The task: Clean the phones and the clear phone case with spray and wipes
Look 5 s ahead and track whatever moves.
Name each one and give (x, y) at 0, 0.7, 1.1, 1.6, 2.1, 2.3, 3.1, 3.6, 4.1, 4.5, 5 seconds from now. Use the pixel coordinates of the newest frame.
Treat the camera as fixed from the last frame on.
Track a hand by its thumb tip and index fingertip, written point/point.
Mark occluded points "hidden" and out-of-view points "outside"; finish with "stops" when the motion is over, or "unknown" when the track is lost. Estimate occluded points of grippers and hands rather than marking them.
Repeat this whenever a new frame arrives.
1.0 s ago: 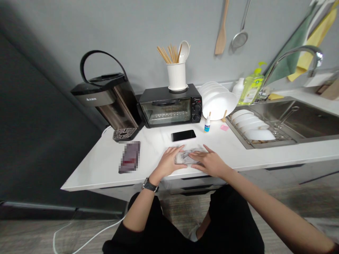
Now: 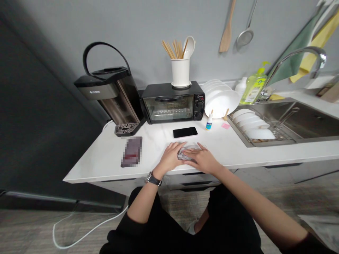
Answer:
grey cleaning wipe: (187, 152) (202, 153) (188, 153) (186, 154) (185, 156) (204, 152) (189, 152) (188, 151) (187, 152) (189, 154) (204, 154)
right hand: (185, 163)/(182, 153) (203, 163)/(199, 153) (187, 164)/(184, 153) (182, 174)/(180, 156) (182, 173)/(182, 157) (198, 160)/(197, 152) (185, 162)/(185, 153) (184, 163)/(183, 153) (183, 166)/(180, 153) (187, 173)/(185, 157) (202, 172)/(197, 157)

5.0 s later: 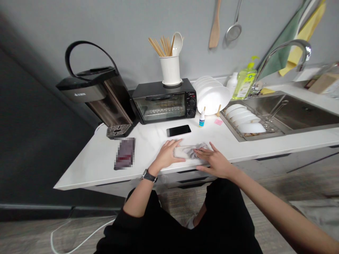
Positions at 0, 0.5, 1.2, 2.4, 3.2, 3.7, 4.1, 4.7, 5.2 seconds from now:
grey cleaning wipe: (198, 152) (199, 152) (183, 153) (182, 154) (206, 140) (207, 145) (187, 143) (184, 155) (185, 151)
left hand: (185, 161)/(184, 140) (186, 162)/(183, 141) (186, 162)/(184, 141) (184, 159)/(183, 142) (182, 152)/(182, 150) (183, 153)/(187, 149) (181, 155)/(183, 155) (175, 154)/(180, 157) (177, 154)/(181, 156)
right hand: (196, 170)/(191, 155) (197, 163)/(193, 152) (180, 168)/(179, 157) (180, 167)/(177, 156) (213, 141)/(209, 148) (209, 146)/(205, 145) (187, 157)/(180, 146) (177, 171)/(180, 148) (183, 165)/(186, 144)

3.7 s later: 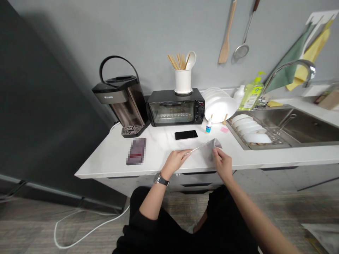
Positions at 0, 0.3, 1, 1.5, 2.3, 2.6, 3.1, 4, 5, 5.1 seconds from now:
clear phone case: (197, 151) (193, 151) (190, 153) (190, 153) (190, 152) (191, 151) (191, 151) (190, 151) (190, 152) (192, 150)
grey cleaning wipe: (213, 148) (195, 145) (191, 156) (193, 152) (190, 154) (190, 155) (191, 154) (193, 152) (192, 151) (202, 146)
left hand: (191, 154)/(193, 151) (188, 156)/(190, 157) (182, 155)/(187, 158) (184, 154)/(187, 157) (183, 155)/(186, 158) (183, 154)/(187, 157) (182, 154)/(185, 159) (184, 154)/(187, 157) (185, 154)/(187, 158) (187, 154)/(190, 156)
right hand: (215, 149)/(211, 149) (194, 158)/(188, 147) (184, 170)/(188, 149) (190, 165)/(194, 146) (187, 167)/(189, 147) (187, 168)/(189, 147) (185, 167)/(187, 147) (188, 163)/(192, 144) (188, 164)/(191, 145) (193, 157)/(198, 140)

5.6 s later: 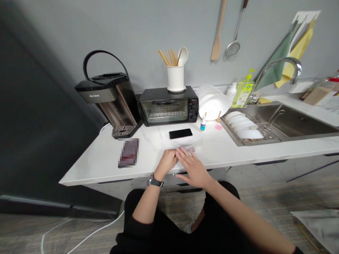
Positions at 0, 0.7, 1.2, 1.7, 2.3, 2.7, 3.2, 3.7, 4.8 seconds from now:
clear phone case: (185, 151) (185, 151) (184, 143) (189, 148) (187, 161) (188, 163) (188, 162) (187, 163) (185, 165)
grey cleaning wipe: (184, 155) (184, 154) (190, 151) (197, 149) (198, 157) (200, 160) (199, 155) (200, 157) (200, 159)
left hand: (180, 153)/(182, 158) (179, 153)/(182, 157) (185, 146)/(181, 142) (187, 154)/(188, 152) (190, 160)/(190, 153) stops
right hand: (181, 168)/(183, 147) (182, 165)/(181, 146) (194, 150)/(191, 149) (199, 147)/(192, 140) (202, 150)/(198, 156) (201, 153)/(197, 156) (202, 151)/(196, 150) (202, 152)/(197, 152) (201, 152)/(198, 156)

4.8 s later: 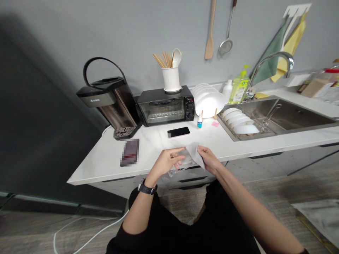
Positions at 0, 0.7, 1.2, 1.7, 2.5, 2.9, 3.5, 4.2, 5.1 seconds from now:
clear phone case: (182, 161) (183, 150) (184, 152) (180, 151) (183, 152) (181, 155) stops
grey cleaning wipe: (195, 155) (197, 149) (183, 150) (187, 146) (190, 144) (181, 153) (180, 150) (181, 150) (174, 150)
left hand: (185, 157)/(185, 148) (178, 149)/(174, 150) (182, 155)/(182, 157) (182, 153)/(182, 155) (180, 151)/(183, 153) (179, 151)/(181, 154) (179, 151)/(180, 158) (180, 150)/(182, 151) (179, 151)/(182, 149)
right hand: (196, 148)/(194, 153) (200, 145)/(198, 147) (183, 156)/(178, 152) (177, 164)/(179, 143) (179, 159)/(183, 140) (178, 167)/(179, 144) (179, 167)/(179, 145) (178, 167)/(178, 145) (176, 164)/(175, 143)

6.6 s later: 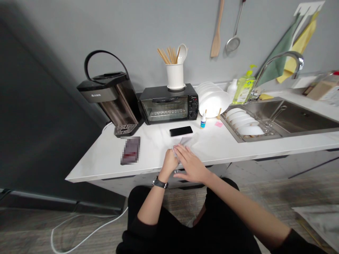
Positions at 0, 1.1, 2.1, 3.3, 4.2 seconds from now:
grey cleaning wipe: (182, 149) (194, 141) (185, 150) (192, 141) (191, 145)
right hand: (178, 168)/(179, 143) (180, 159)/(184, 138) (181, 164)/(181, 141) (179, 159)/(181, 139) (188, 154)/(181, 140)

